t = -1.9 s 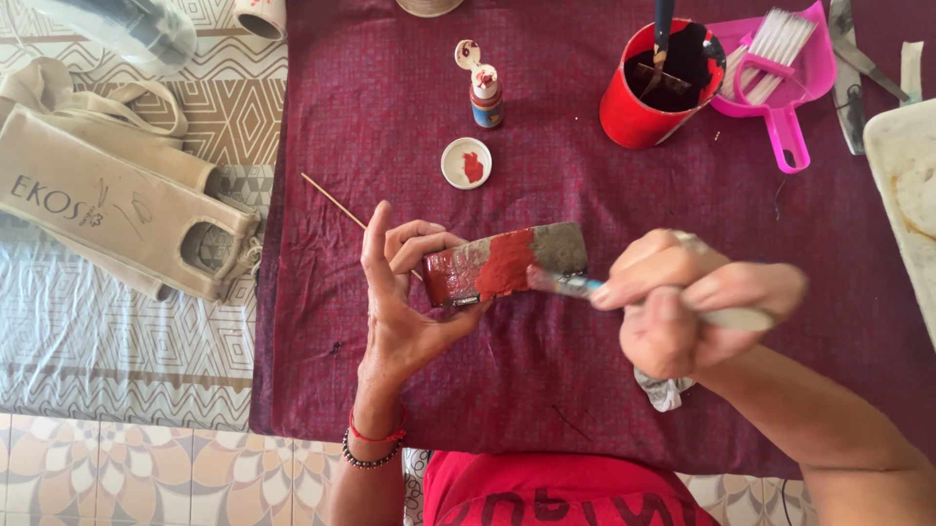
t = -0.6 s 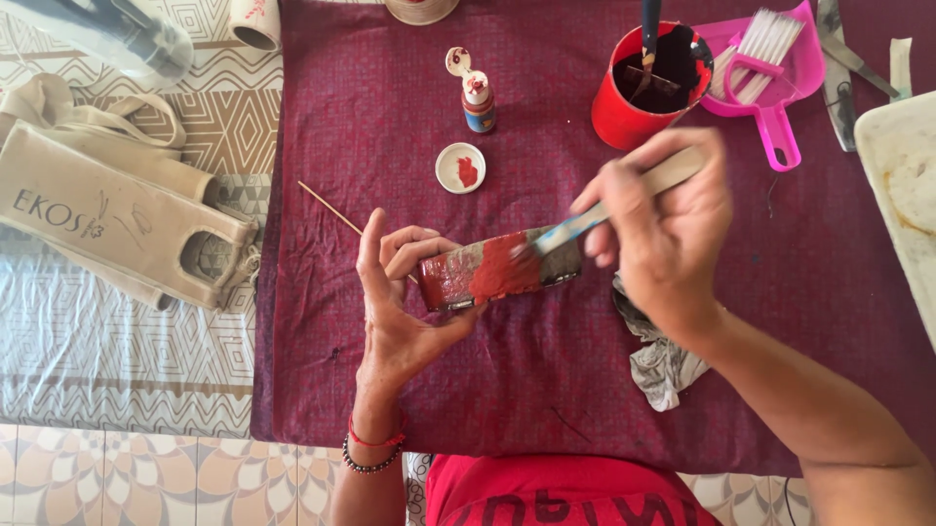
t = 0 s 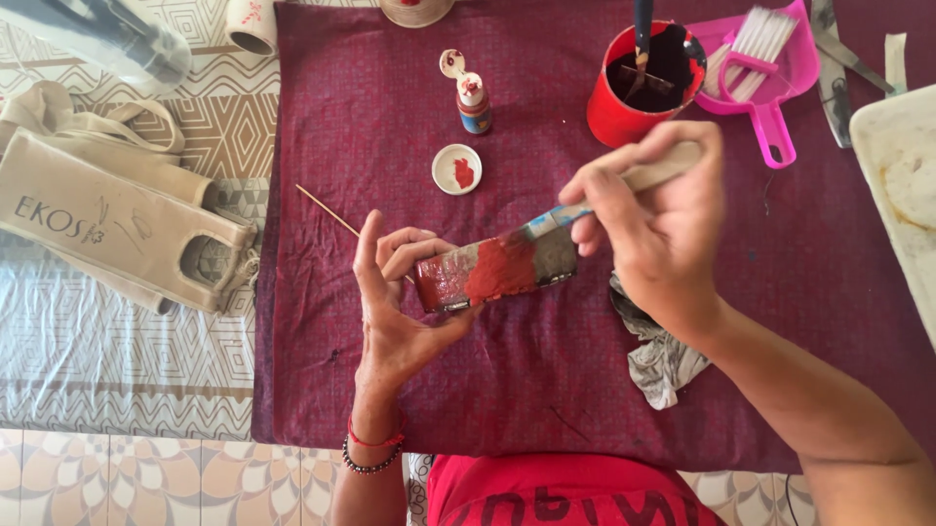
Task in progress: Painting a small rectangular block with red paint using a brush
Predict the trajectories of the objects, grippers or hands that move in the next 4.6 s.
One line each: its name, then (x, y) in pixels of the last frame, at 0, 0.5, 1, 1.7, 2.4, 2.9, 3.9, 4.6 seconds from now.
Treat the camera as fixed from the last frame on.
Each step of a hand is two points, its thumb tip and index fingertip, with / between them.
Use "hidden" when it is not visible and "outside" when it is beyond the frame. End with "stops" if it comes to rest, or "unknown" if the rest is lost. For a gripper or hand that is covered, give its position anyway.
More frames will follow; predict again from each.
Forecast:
flat paintbrush with pale handle: (603, 197) (642, 191) (627, 224) (624, 258) (549, 383) (534, 374) (506, 333) (481, 366)
left hand: (476, 300)/(372, 216) (474, 300)/(373, 216) (474, 300)/(372, 216) (461, 310)/(363, 222) (498, 323)/(387, 302) (502, 321)/(390, 297) (500, 320)/(390, 297) (478, 319)/(386, 294)
right hand: (595, 170)/(643, 161) (647, 148)/(689, 154) (630, 181)/(660, 184) (613, 289)/(611, 257) (554, 451)/(553, 440) (541, 434)/(534, 416) (505, 391)/(494, 358) (466, 415)/(464, 402)

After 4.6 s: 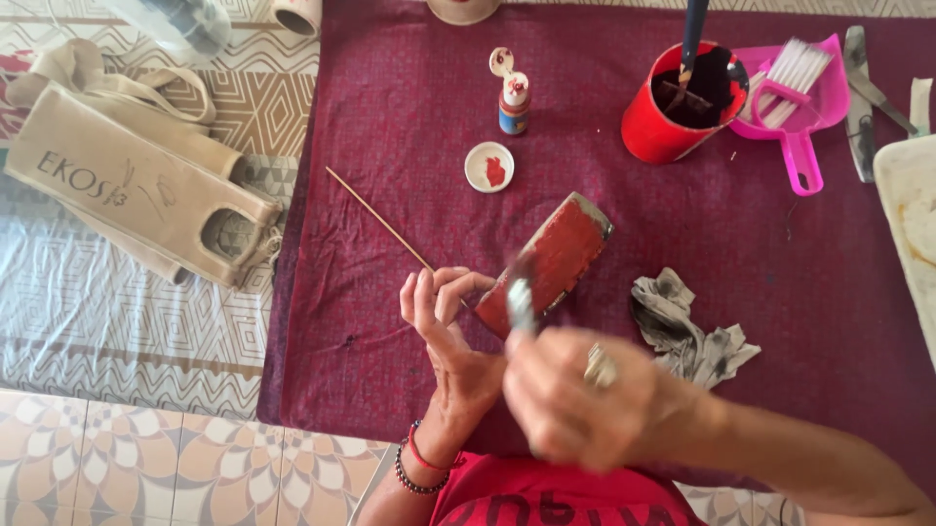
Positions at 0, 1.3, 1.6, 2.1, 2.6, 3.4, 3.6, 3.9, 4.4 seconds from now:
flat paintbrush with pale handle: (528, 354) (632, 301) (607, 322) (606, 306) (637, 304) (633, 318) (551, 418) (680, 266) (605, 369)
left hand: (510, 311)/(428, 278) (530, 322)/(439, 279) (525, 319)/(442, 277) (526, 321)/(442, 278) (523, 323)/(442, 278) (527, 320)/(444, 274) (522, 319)/(438, 278) (525, 316)/(439, 274) (528, 313)/(432, 274)
right hand: (511, 400)/(508, 388) (635, 309)/(647, 313) (610, 337)/(603, 332) (613, 322)/(620, 315) (640, 315)/(633, 320) (657, 366)/(671, 363) (556, 478)/(568, 467) (716, 260)/(730, 261) (619, 403)/(618, 400)

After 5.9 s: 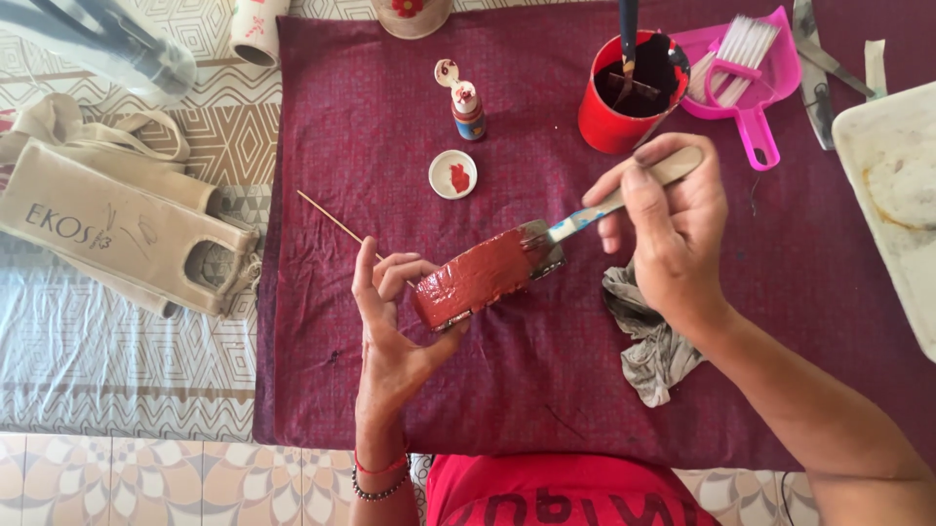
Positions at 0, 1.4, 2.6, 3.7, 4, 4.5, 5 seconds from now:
flat paintbrush with pale handle: (611, 202) (617, 270) (613, 208) (616, 306) (603, 301) (640, 228) (641, 213)
left hand: (466, 316)/(370, 242) (496, 305)/(397, 238) (493, 310)/(393, 249) (494, 304)/(393, 248) (508, 301)/(424, 249) (510, 300)/(416, 246) (493, 311)/(397, 253)
right hand: (635, 167)/(645, 165) (631, 301)/(632, 282) (642, 197)/(645, 199) (637, 320)/(649, 301) (618, 298)/(638, 302) (666, 216)/(690, 213) (668, 188)/(681, 180)

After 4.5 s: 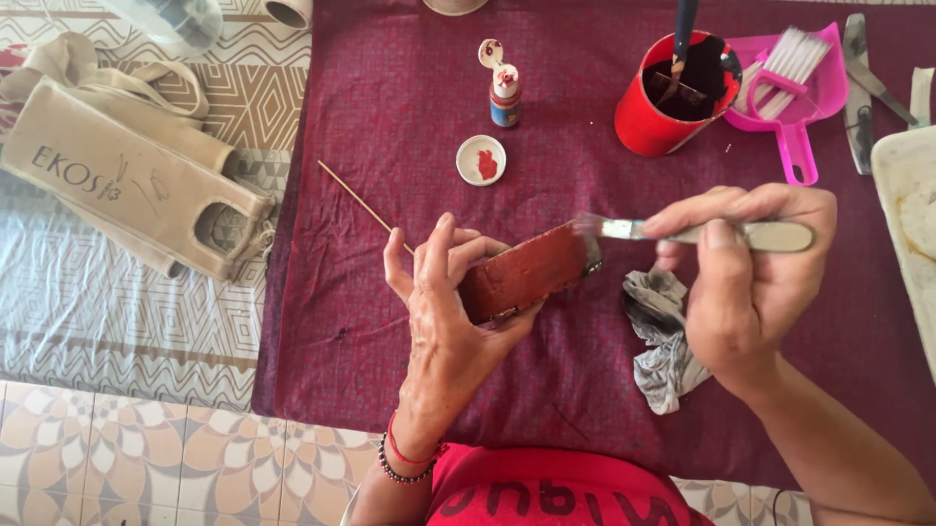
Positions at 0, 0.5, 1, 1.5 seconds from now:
partly red-painted rectangular block: (526, 272) (515, 272) (501, 276) (507, 285)
flat paintbrush with pale handle: (692, 231) (691, 216) (692, 206) (750, 185)
left hand: (537, 293)/(451, 228) (519, 302)/(432, 234) (508, 316)/(430, 228) (490, 324)/(472, 213)
right hand: (720, 221)/(750, 219) (723, 192)/(740, 185) (725, 188)/(742, 173) (784, 172)/(810, 152)

